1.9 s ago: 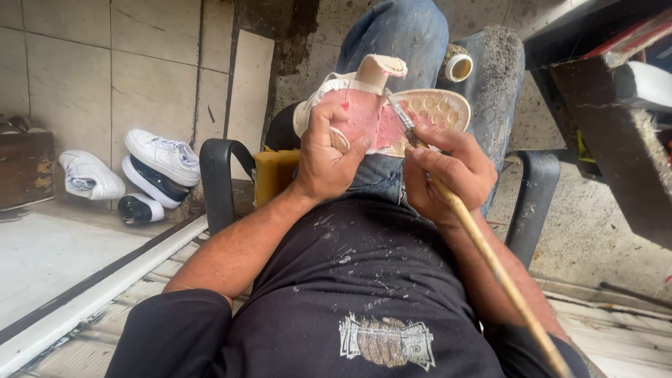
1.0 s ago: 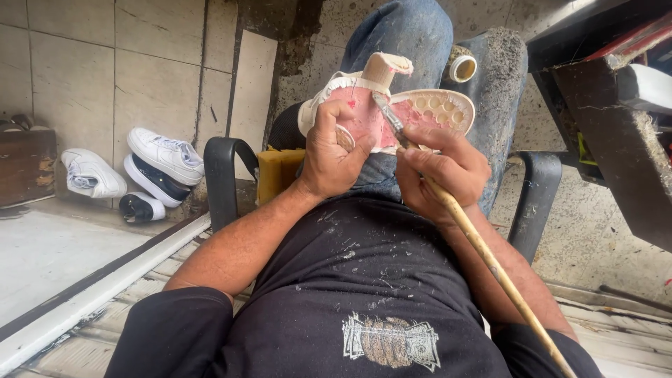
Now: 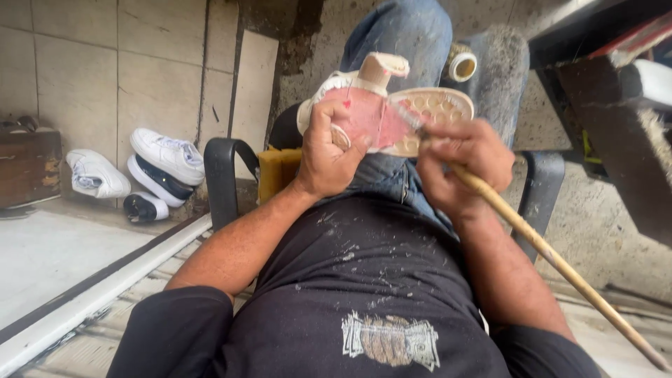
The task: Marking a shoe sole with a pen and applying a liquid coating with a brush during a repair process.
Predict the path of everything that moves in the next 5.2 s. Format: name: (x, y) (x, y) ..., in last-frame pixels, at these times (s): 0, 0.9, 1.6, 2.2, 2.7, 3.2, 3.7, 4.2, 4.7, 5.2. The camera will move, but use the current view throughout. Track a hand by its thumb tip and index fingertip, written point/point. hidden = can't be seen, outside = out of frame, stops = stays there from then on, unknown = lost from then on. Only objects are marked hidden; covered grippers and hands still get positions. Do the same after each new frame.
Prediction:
cream sandal with peeled pink sole: (383, 118) (382, 118) (380, 117) (381, 117) (379, 117) (382, 115) (382, 120) (384, 116) (355, 132) (368, 110)
long wooden-handled brush: (530, 233) (505, 238) (467, 240) (478, 239) (472, 236) (468, 232) (470, 240) (529, 230) (610, 112) (619, 94)
left hand: (366, 136)/(344, 114) (361, 136)/(336, 117) (358, 131)/(334, 111) (359, 134)/(335, 115) (358, 136)/(337, 115) (361, 134)/(341, 114) (366, 138)/(345, 117) (368, 139)/(344, 115) (336, 125)/(333, 76) (349, 54)/(360, 56)
right hand: (416, 141)/(424, 154) (410, 138)/(415, 150) (405, 144)/(409, 153) (405, 136)/(412, 147) (405, 152)/(415, 161) (394, 152)/(404, 165) (394, 148)/(405, 165) (415, 149)/(419, 172) (489, 83)/(488, 85) (539, 80)/(555, 73)

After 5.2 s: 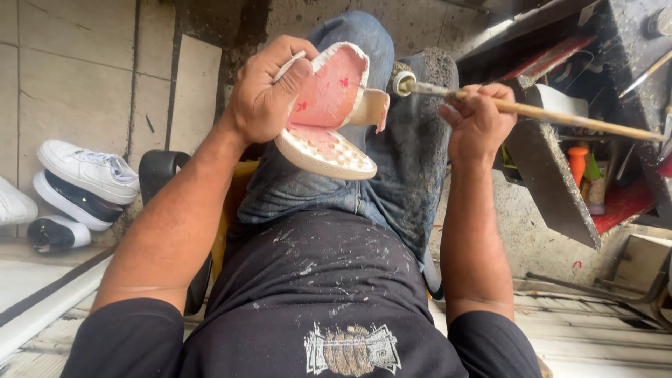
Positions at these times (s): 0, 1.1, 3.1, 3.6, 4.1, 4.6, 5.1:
cream sandal with peeled pink sole: (323, 118) (328, 125) hidden hidden (290, 127) (336, 124) (332, 127)
long wooden-handled brush: (530, 111) (480, 200) (427, 200) (402, 169) (418, 193) (460, 200) (469, 190)
left hand: (305, 62)/(314, 64) (318, 75)/(329, 73) unknown
right hand: (470, 97)/(482, 92) (382, 107)/(391, 118) (389, 113)/(391, 123) (358, 110)/(357, 112) (383, 129)/(385, 134) (365, 113)/(380, 122) (356, 117)/(366, 127)

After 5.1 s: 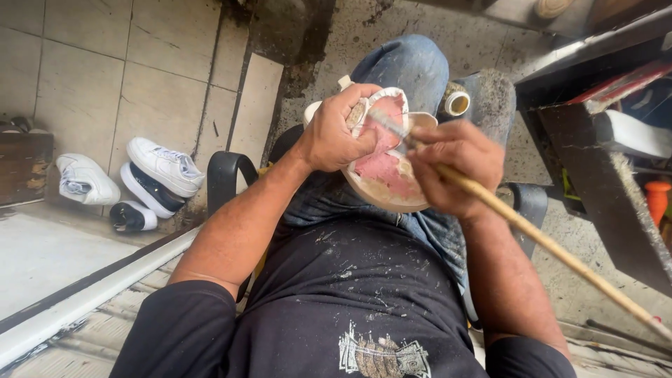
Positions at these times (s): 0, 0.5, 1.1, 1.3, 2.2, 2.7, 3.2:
cream sandal with peeled pink sole: (382, 149) (377, 156) (379, 155) (384, 150) (357, 159) (368, 154) (363, 157)
long wooden-handled brush: (520, 223) (512, 214) (524, 221) (533, 225) (512, 131) (590, 183) (516, 191)
left hand: (373, 131)/(381, 95) (377, 136)/(384, 95) (382, 139)/(387, 97) (382, 136)/(386, 96) (362, 134)/(360, 112) (370, 106)/(369, 95) (366, 101)/(368, 95)
right hand: (407, 142)/(416, 152) (409, 141)/(415, 156) (443, 121)/(446, 137) (444, 125)/(454, 140) (458, 107)/(459, 113) (565, 137)/(554, 152) (424, 140)/(434, 145)

